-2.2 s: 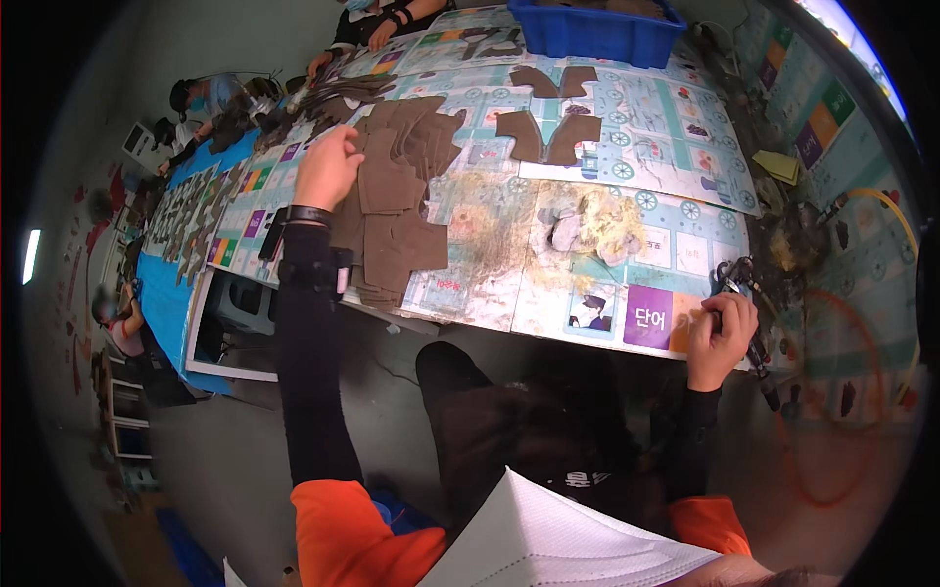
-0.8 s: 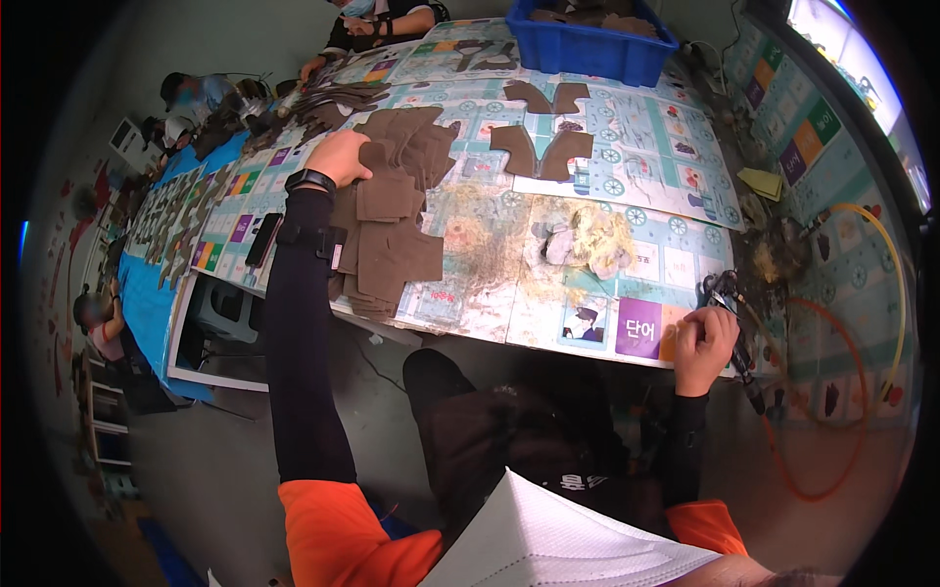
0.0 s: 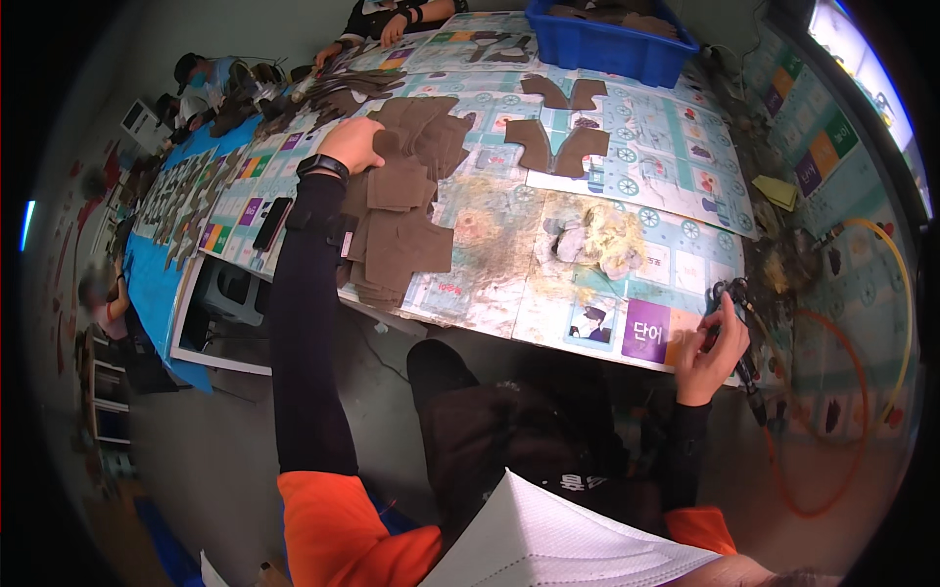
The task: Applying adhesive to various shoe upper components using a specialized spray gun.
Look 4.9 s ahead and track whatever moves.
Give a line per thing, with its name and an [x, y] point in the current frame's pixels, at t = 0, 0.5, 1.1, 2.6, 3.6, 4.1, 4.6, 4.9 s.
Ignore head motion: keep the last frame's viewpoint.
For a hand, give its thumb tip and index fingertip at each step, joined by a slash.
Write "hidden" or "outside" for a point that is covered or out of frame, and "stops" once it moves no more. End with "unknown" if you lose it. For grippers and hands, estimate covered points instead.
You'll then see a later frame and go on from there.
right hand: [707, 332]/[720, 303] [709, 333]/[713, 310] [707, 332]/[708, 314] [739, 311]/[728, 315] [741, 307]/[729, 311] [722, 322]/[729, 322] [736, 333]/[779, 274] [815, 372]/[753, 266]

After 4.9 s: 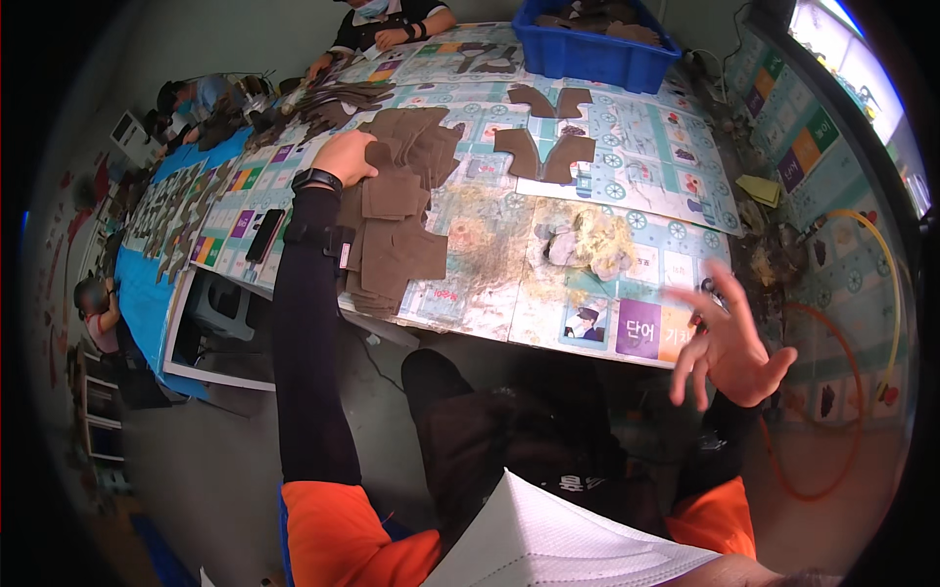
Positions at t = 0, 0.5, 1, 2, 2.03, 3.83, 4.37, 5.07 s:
brown V-shaped shoe upper piece: [392, 185] [391, 188] [389, 183] [390, 188] [391, 187] [377, 186] [548, 194] [585, 251]
left hand: [371, 173]/[370, 141] [373, 176]/[371, 141] [372, 175]/[371, 140] [371, 174]/[370, 142] [371, 174]/[370, 142] [350, 157]/[336, 138] [498, 164]/[491, 157] [539, 222]/[536, 227]
right hand: [804, 354]/[738, 261] [784, 289]/[779, 309] [769, 317]/[778, 347] [643, 413]/[622, 306] [643, 410]/[623, 305] [666, 317]/[666, 312] stops

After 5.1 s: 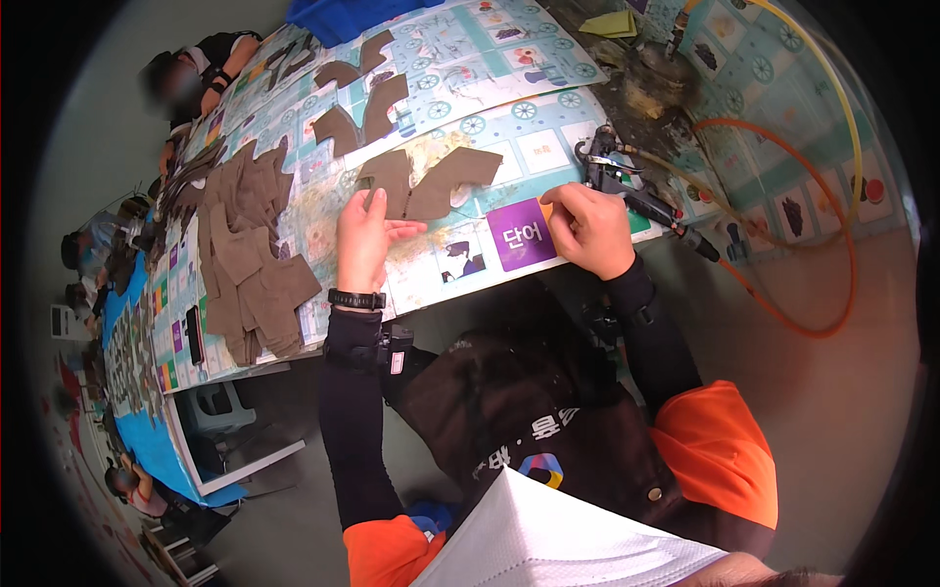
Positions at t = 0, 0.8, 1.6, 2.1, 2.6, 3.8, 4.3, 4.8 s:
black adhesive spray gun: [609, 164] [612, 160] [427, 108] [425, 113] [425, 115] [440, 178] [454, 168] [452, 169]
left hand: [377, 185]/[385, 188] [357, 248]/[353, 243] [364, 252]/[361, 247] stops
right hand: [556, 207]/[553, 205] [635, 189]/[626, 159] [455, 121]/[456, 123] [450, 126]/[454, 128] [450, 127]/[455, 129] [484, 198]/[471, 192] [501, 192]/[495, 187] [488, 191]/[482, 183]

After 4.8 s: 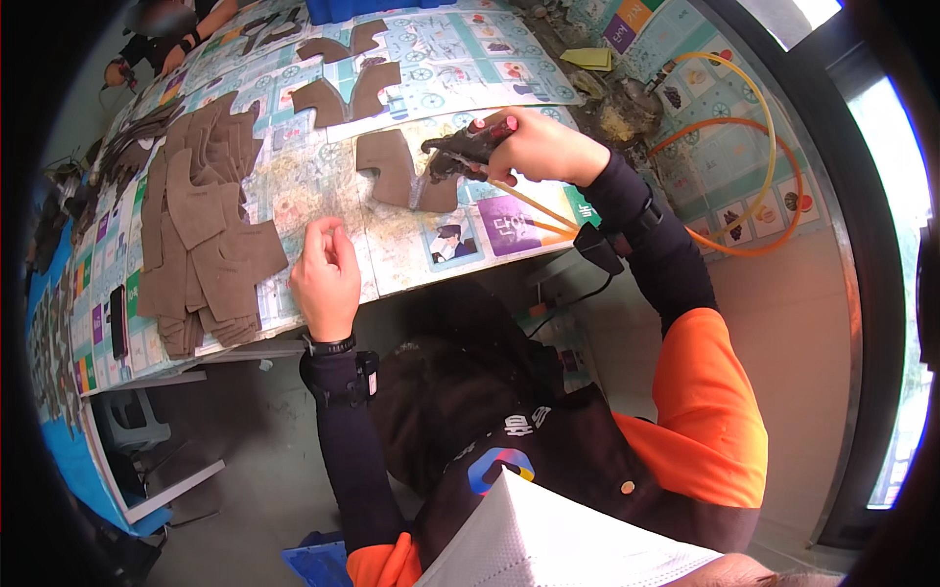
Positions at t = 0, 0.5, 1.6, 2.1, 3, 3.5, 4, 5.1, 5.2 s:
black adhesive spray gun: [463, 151] [484, 126] [475, 141] [495, 178] [591, 174] stops
brown V-shaped shoe upper piece: [407, 179] [407, 179] [407, 179] [407, 179] [464, 75] outside [391, 36] [418, 32] [418, 32]
left hand: [339, 229]/[337, 224] [339, 230]/[338, 225] [338, 231]/[335, 225] [333, 227]/[332, 224] [426, 73]/[415, 73] outside [360, 38]/[346, 43] [600, 350]/[598, 285] [589, 370]/[593, 290]
right hand: [494, 177]/[487, 169] [515, 150]/[517, 146] [504, 163]/[494, 156] [516, 208]/[506, 189] [578, 204]/[586, 173] [566, 214]/[570, 196] [565, 211]/[580, 190] [569, 289]/[589, 279] [554, 252]/[584, 288]

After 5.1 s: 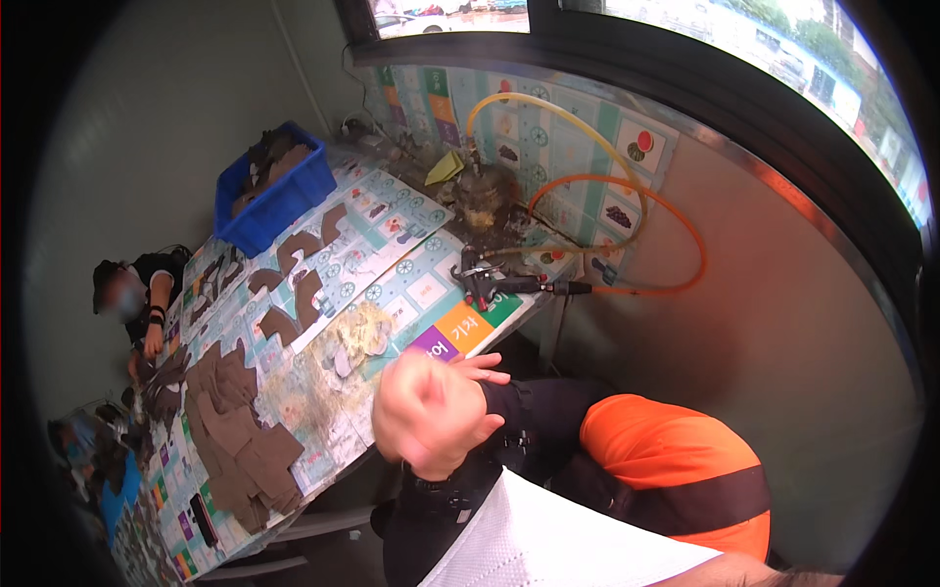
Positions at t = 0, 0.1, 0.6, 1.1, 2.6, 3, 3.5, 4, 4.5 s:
black adhesive spray gun: [485, 279] [485, 279] [485, 279] [485, 279] [485, 279] [485, 279] [485, 279] [471, 279] [388, 289]
brown V-shaped shoe upper piece: [228, 427] [228, 427] [228, 427] [228, 427] [279, 332] [349, 364] stops
left hand: [500, 425]/[480, 376] [492, 447]/[476, 383] [513, 435]/[498, 377] [385, 439]/[379, 422] [271, 341]/[269, 339] [329, 372]/[322, 379] [336, 380]/[332, 387] [322, 423]/[317, 419] [326, 427]/[322, 422]
right hand: [419, 405]/[449, 384] [355, 402]/[412, 404] [406, 369]/[404, 381] [440, 315]/[440, 317] [452, 315]/[457, 312] [450, 315]/[456, 312] [451, 314]/[457, 312] [511, 291]/[480, 263] [419, 289]/[398, 292]

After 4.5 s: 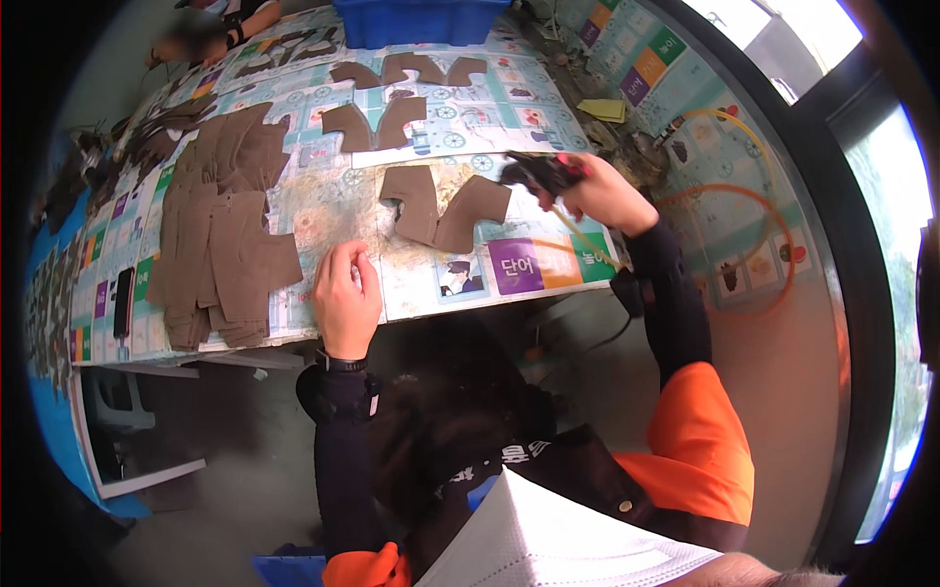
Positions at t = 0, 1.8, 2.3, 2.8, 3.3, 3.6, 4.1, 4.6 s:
black adhesive spray gun: [539, 175] [477, 177] [478, 203] [484, 203] [488, 213] [494, 205] [491, 216] [505, 195]
right hand: [569, 200]/[545, 184] [507, 200]/[501, 192] [505, 226]/[499, 222] [509, 230]/[509, 225] [512, 243]/[507, 234] [517, 232]/[505, 221] [517, 244]/[510, 236] [529, 224]/[523, 217]

